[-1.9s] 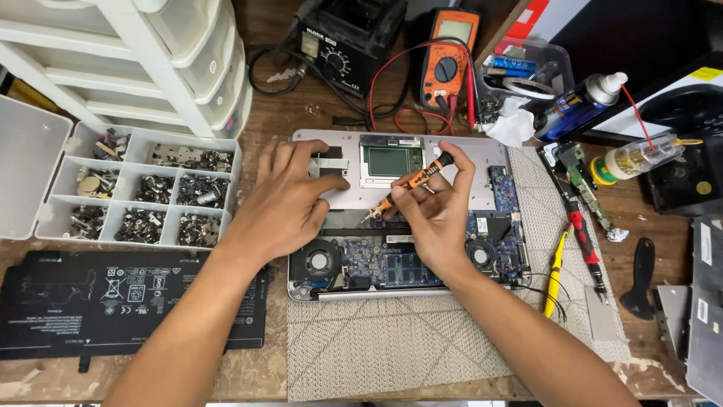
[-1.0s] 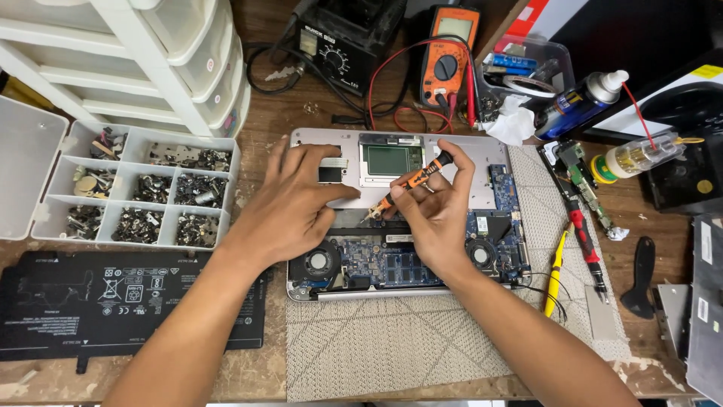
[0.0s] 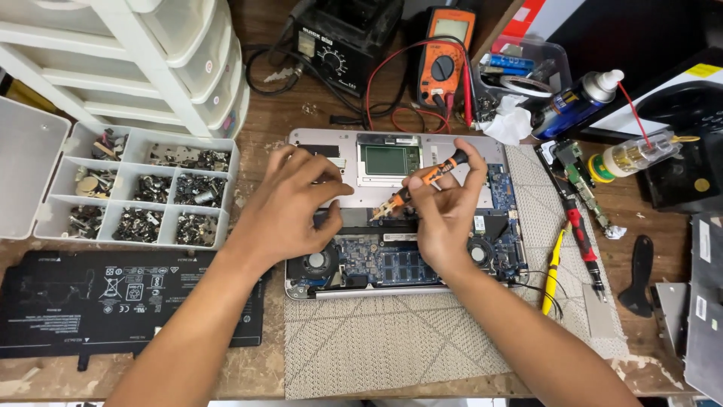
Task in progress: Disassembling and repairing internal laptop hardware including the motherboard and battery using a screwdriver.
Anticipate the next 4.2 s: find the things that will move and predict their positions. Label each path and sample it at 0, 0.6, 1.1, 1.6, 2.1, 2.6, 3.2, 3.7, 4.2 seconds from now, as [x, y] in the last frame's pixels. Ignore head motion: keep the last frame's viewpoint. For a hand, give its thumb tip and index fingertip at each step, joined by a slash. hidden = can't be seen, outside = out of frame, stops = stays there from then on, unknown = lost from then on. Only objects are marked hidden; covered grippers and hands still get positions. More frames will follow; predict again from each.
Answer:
orange and black precision screwdriver: [419, 182] [459, 199] [441, 228] [433, 229] [434, 227] [441, 230] [447, 230] [444, 237] [494, 214]
left hand: [333, 207]/[345, 199] [349, 239]/[343, 237] [349, 241]/[341, 234] [347, 241]/[342, 234] [354, 243]/[350, 229] [359, 236]/[351, 230] [360, 225]/[360, 215] [380, 260]/[386, 221] [387, 256]/[390, 223]
right hand: [416, 181]/[461, 141] [443, 180]/[452, 135] [442, 245]/[433, 222] [436, 255]/[432, 238] [437, 249]/[433, 229] [441, 250]/[426, 228] [441, 244]/[431, 226] [438, 249]/[423, 231] [462, 221]/[460, 208]

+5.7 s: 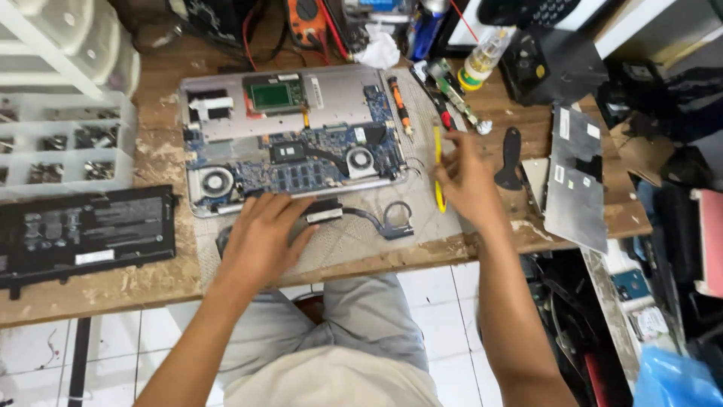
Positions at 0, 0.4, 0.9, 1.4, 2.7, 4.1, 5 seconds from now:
black and copper laptop heatsink pipe: [319, 210] [318, 229] [314, 238] stops
yellow-handled hand tool: [438, 172] [431, 169] [384, 211] [357, 232] [379, 219] [359, 224] [355, 233]
left hand: [311, 230]/[312, 200] [297, 227]/[309, 229] [322, 251]/[304, 227] [314, 252]/[311, 224] [303, 256]/[313, 227] [303, 259]/[313, 218] [316, 252]/[305, 237]
right hand: [436, 171]/[442, 137] [433, 179]/[428, 158] [378, 214]/[369, 206] [353, 231]/[359, 232] [366, 215]/[374, 221] [347, 223]/[355, 227] [352, 235]/[347, 229]

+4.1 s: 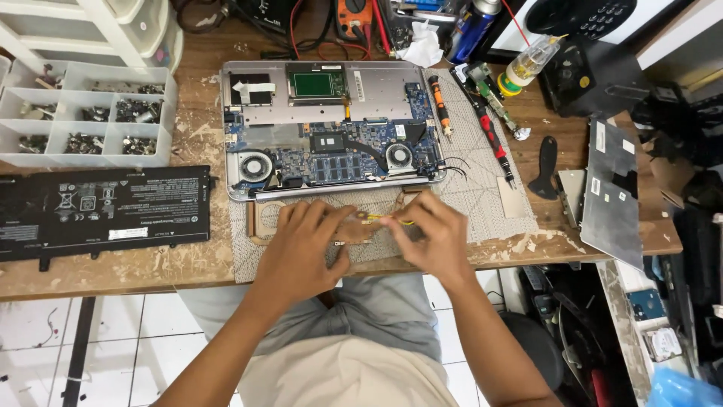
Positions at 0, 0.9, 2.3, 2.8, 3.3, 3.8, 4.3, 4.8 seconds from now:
yellow-handled hand tool: [393, 220] [389, 230] [418, 212] stops
grey and yellow microfiber cloth: hidden hidden outside outside outside [477, 287] [431, 289] [400, 294]
left hand: [339, 252]/[353, 210] [353, 245]/[343, 229] [349, 244]/[342, 234] [354, 244]/[348, 233] [352, 249]/[344, 236] [368, 248]/[375, 230] [387, 256]/[399, 243] [390, 256]/[404, 246]
right hand: [386, 218]/[393, 222] [392, 230]/[387, 224] outside unknown

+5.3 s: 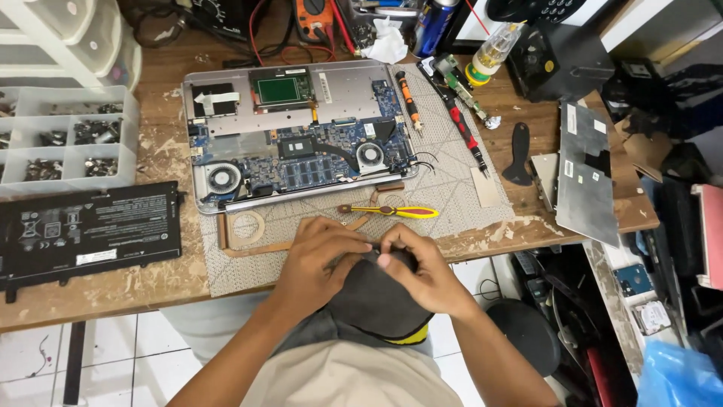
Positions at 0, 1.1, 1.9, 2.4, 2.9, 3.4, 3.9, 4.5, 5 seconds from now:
yellow-handled hand tool: [390, 211] [390, 211] [390, 211] [390, 211] [411, 184] [444, 171] stops
grey and yellow microfiber cloth: [378, 296] [426, 275] [447, 263] [441, 251] [439, 260] [432, 259] [429, 260] [418, 266] [428, 264]
left hand: [363, 249]/[373, 246] [417, 197]/[424, 187] [318, 189]/[302, 171] [267, 176]/[222, 140] [386, 225]/[384, 198] [395, 219]/[388, 187] [390, 218]/[380, 186] [365, 217]/[373, 194] [367, 214]/[373, 196]
right hand: [380, 258]/[386, 257] [438, 230]/[437, 217] [419, 213]/[416, 194] [421, 192]/[421, 174] [422, 204]/[417, 197] [413, 208]/[397, 189] [414, 202]/[412, 191] [391, 203]/[385, 203] [395, 215]/[385, 204]

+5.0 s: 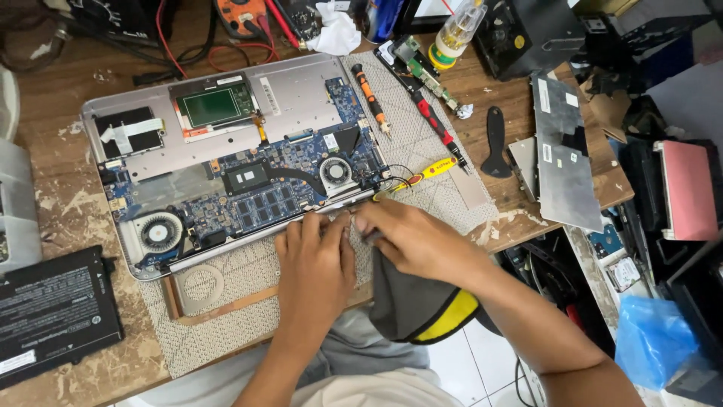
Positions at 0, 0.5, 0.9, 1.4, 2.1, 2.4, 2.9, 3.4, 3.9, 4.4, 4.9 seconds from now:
grey and yellow microfiber cloth: [418, 292] [434, 285] [437, 286] [428, 283] [419, 285] [420, 285] [424, 282] [410, 279] stops
left hand: [342, 241]/[346, 219] [344, 236]/[346, 221] [352, 237]/[347, 221] [351, 236]/[348, 222] [346, 242]/[343, 214] [346, 244]/[345, 221] [343, 244]/[347, 223] [333, 254]/[339, 210] [323, 252]/[336, 207] [324, 251]/[336, 207] [336, 248]/[348, 223]
right hand: [374, 240]/[362, 229] [391, 236]/[386, 216] [395, 234]/[397, 230] [387, 220]/[390, 221] [372, 231]/[363, 228] [376, 228]/[364, 224] [389, 220]/[390, 221] [360, 226]/[363, 229] [360, 233]/[357, 234] [355, 245]/[351, 244] [364, 221]/[373, 222]

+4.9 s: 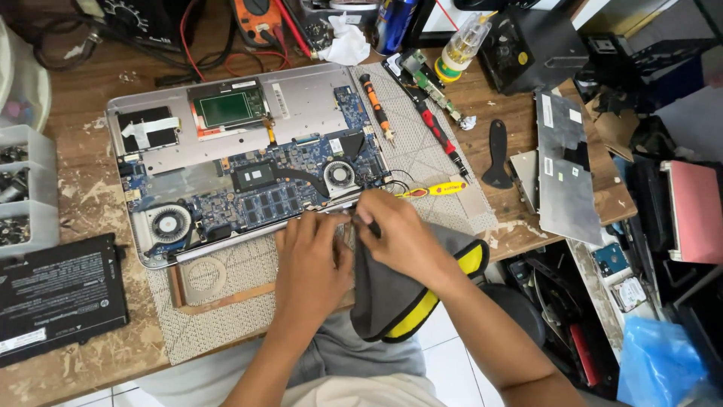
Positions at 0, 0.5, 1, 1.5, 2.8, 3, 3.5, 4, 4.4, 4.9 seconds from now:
grey and yellow microfiber cloth: [404, 285] [412, 284] [435, 283] [418, 281] [426, 287] [418, 281] [428, 288] [424, 278] [413, 284] [414, 285]
left hand: [336, 249]/[348, 225] [339, 244]/[349, 225] [340, 244]/[351, 225] [340, 244]/[350, 226] [346, 238]/[350, 218] stops
right hand: [364, 224]/[372, 224] [368, 229]/[373, 226] [390, 239]/[391, 236] [372, 223]/[381, 221] [380, 239]/[393, 240] [372, 219]/[385, 227] [387, 244]/[395, 240] [380, 219]/[392, 223] [368, 222]/[379, 224] [387, 214]/[398, 215]

